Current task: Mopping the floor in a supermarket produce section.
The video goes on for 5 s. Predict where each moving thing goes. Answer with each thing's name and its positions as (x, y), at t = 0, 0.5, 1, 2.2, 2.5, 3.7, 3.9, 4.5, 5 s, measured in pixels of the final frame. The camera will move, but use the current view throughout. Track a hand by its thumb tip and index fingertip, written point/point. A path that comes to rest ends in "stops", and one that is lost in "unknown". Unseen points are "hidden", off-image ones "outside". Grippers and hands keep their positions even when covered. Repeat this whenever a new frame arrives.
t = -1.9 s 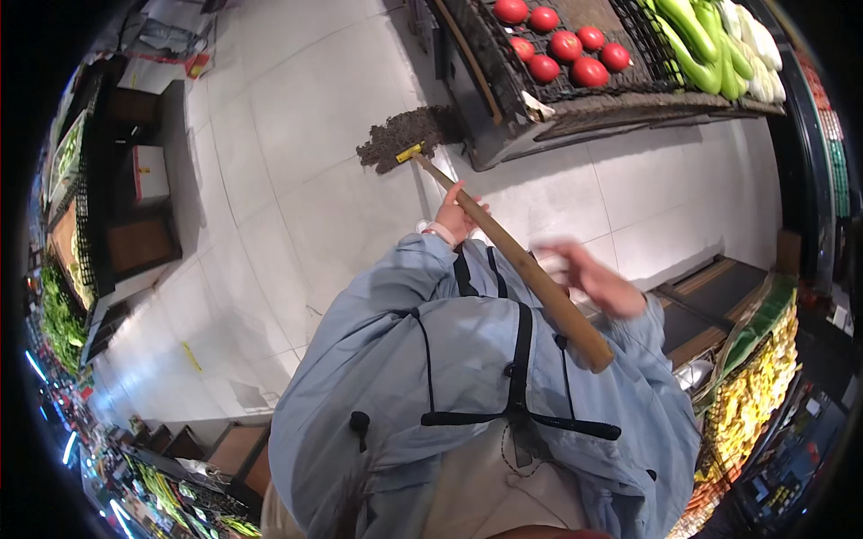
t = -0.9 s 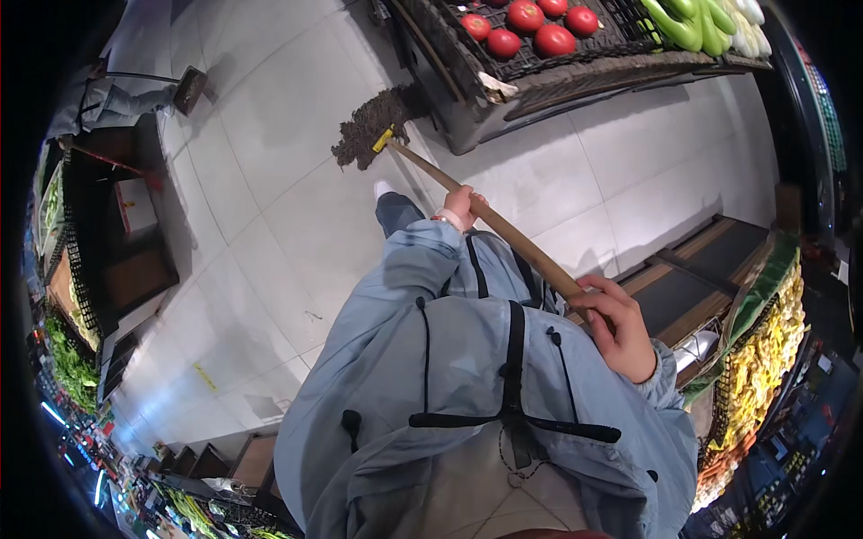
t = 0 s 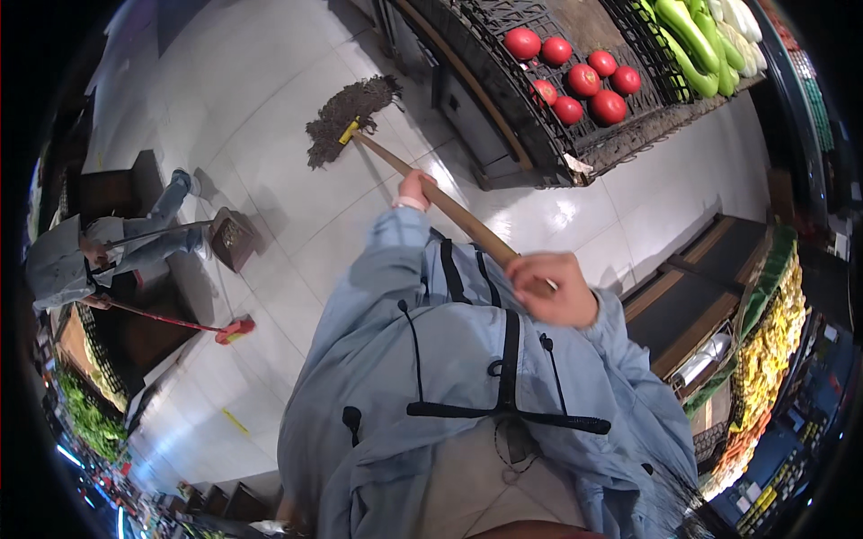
wooden-handled string mop: (423, 185) (500, 202) (441, 140) (403, 136) (470, 225) (505, 370) (509, 355) (396, 153) (337, 119)
left hand: (420, 167)/(421, 169) (506, 194)/(505, 196) (456, 142)/(452, 146) (416, 134)/(417, 136) (469, 201)/(467, 203) (457, 324)/(463, 330) (457, 305)/(461, 312) (403, 143)/(397, 149) (342, 97)/(334, 107)
right hand: (522, 294)/(525, 288) (645, 321)/(634, 307) (684, 314)/(683, 314) (524, 223)/(524, 222) (627, 311)/(622, 308) (721, 389)/(716, 372) (734, 385)/(727, 368) (722, 368)/(704, 343) (341, 58)/(262, 66)

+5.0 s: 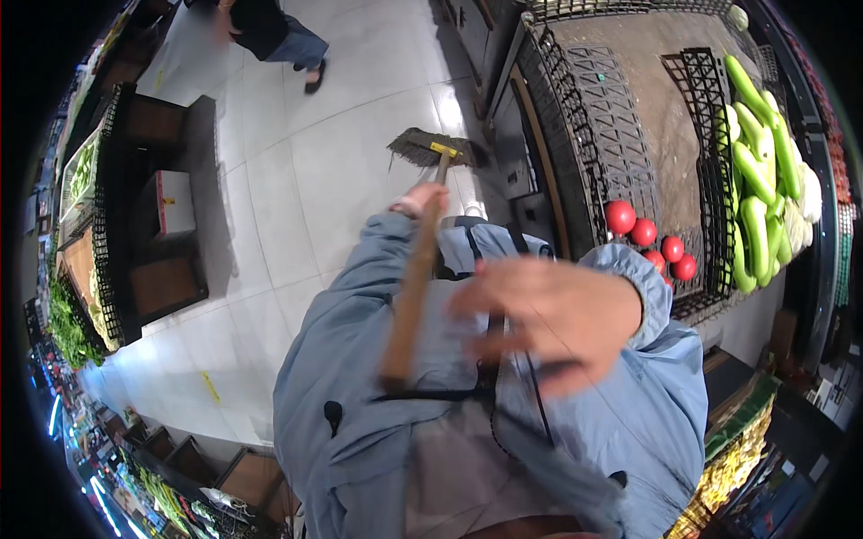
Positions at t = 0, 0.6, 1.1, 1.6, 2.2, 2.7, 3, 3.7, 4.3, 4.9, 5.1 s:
wooden-handled string mop: (433, 209) (386, 182) (345, 83) (352, 176) (358, 173) (365, 167) (367, 159) (362, 160) (370, 153) (359, 173) (360, 165)
left hand: (445, 187)/(434, 196) (400, 176)/(409, 169) (340, 83)/(345, 77) (362, 173)/(367, 169) (368, 181)/(374, 168) (381, 172)/(375, 165) (385, 158)/(380, 153) (375, 153)/(371, 151) (386, 146)/(382, 142) (374, 167)/(370, 165) (375, 159)/(371, 157)
right hand: (544, 397)/(480, 350) (560, 114)/(576, 102) (555, 112)/(573, 91) (562, 116)/(578, 98) (567, 118)/(583, 101) (568, 126)/(579, 107) (572, 121)/(578, 96) (558, 121)/(572, 105) (558, 125)/(574, 112) (568, 127)/(585, 115) (565, 127)/(580, 120)

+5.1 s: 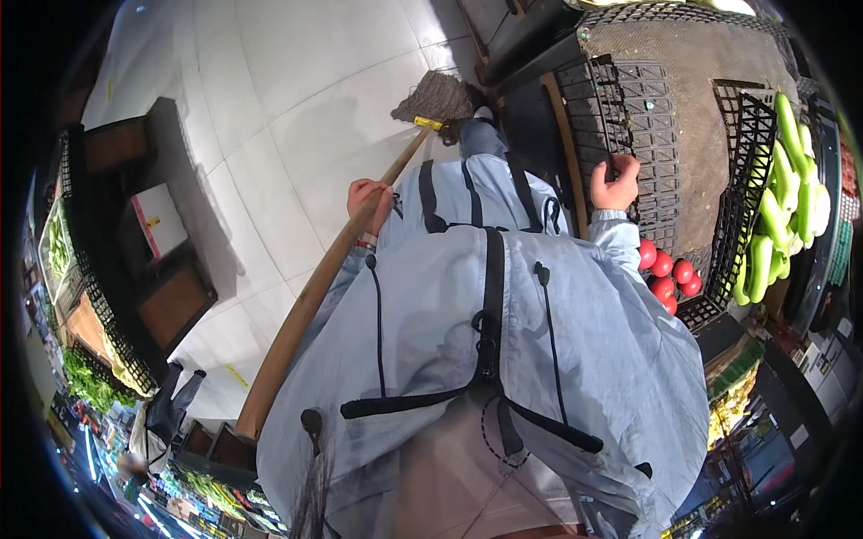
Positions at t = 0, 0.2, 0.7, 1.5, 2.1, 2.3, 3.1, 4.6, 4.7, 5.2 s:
wooden-handled string mop: (374, 198) (375, 201) (369, 219) (377, 180) (369, 199) (371, 197) (376, 201) (370, 192) stops
left hand: (390, 189)/(385, 187) (389, 194)/(384, 192) (383, 213)/(379, 206) (388, 172)/(386, 168) (384, 193)/(380, 188) (385, 193)/(381, 187) (390, 195)/(385, 190) (384, 185)/(381, 182) (387, 183)/(384, 179) (384, 192)/(379, 187)

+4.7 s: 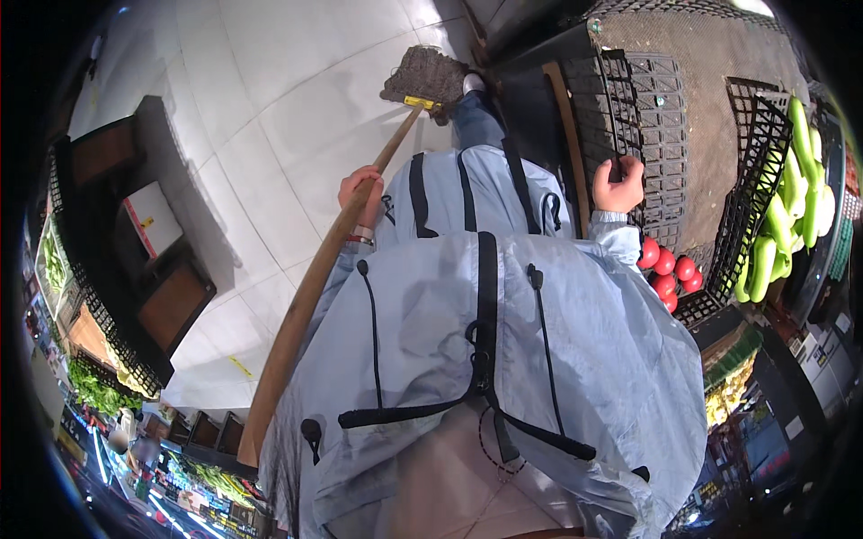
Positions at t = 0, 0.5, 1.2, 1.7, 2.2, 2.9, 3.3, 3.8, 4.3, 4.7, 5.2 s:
wooden-handled string mop: (365, 187) (364, 193) (374, 188) (358, 191) (372, 181) (363, 179) (362, 142) (367, 172) (363, 148) (364, 167) (369, 149)
left hand: (380, 181)/(377, 177) (378, 189)/(372, 185) (389, 183)/(385, 179) (370, 188)/(367, 183) (385, 176)/(382, 170) (373, 176)/(371, 167) (371, 136)/(372, 132) (377, 170)/(377, 162) (379, 143)/(375, 137) (375, 160)/(373, 157) (380, 142)/(378, 137)
right hand: (608, 160)/(622, 157) (603, 159)/(622, 159) (603, 161)/(619, 157) (605, 161)/(621, 158) (603, 165)/(618, 160) (614, 166)/(625, 161) (609, 162)/(621, 161) (619, 155)/(625, 155) (615, 158)/(622, 159) (617, 159)/(624, 158) (625, 164)/(625, 166)

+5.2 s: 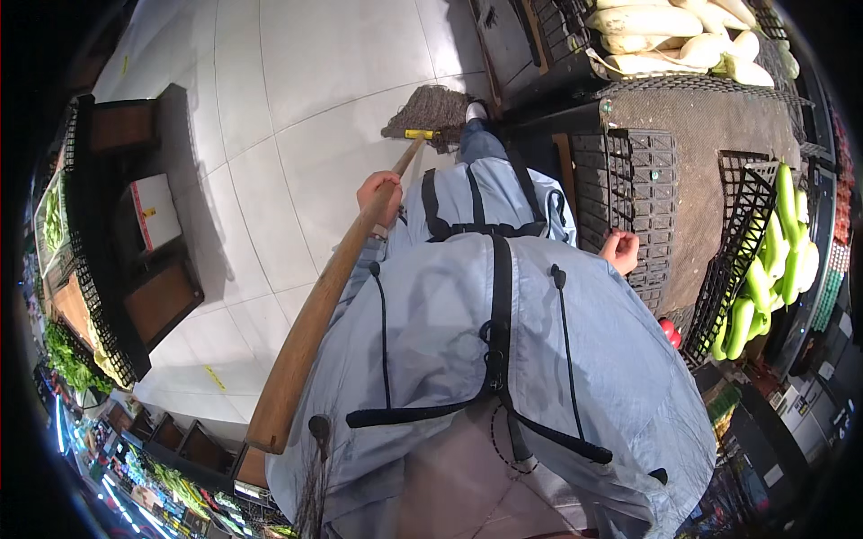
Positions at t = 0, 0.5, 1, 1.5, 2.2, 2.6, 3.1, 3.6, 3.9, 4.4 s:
wooden-handled string mop: (384, 190) (388, 194) (374, 207) (383, 188) (384, 192) (381, 195) (379, 196) (380, 205) (381, 204) (377, 224)
left hand: (395, 186)/(395, 181) (399, 192)/(398, 185) (386, 207)/(384, 201) (392, 185)/(393, 182) (395, 191)/(395, 187) (391, 196)/(391, 192) (388, 193)/(390, 191) (391, 197)/(391, 195) (390, 201)/(392, 198) (386, 218)/(388, 215)

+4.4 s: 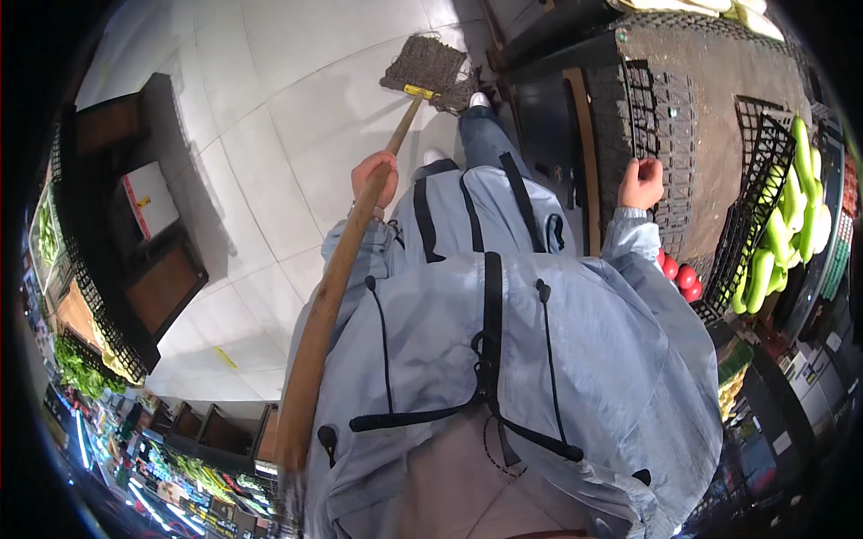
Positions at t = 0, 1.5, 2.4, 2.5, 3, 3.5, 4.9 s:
wooden-handled string mop: (380, 172) (525, 215) (426, 207) (413, 200) (412, 200) (445, 263) (347, 363)
left hand: (389, 166)/(391, 161) (503, 177)/(511, 166) (445, 200)/(438, 200) (432, 194)/(425, 195) (435, 195)/(428, 196) (440, 216)/(435, 213) (358, 341)/(356, 338)
right hand: (633, 158)/(639, 163) (662, 366)/(685, 334) (408, 328)/(421, 326) (360, 307)/(368, 306) (425, 386)/(413, 370) (404, 433)/(381, 420) (284, 517)/(270, 490)

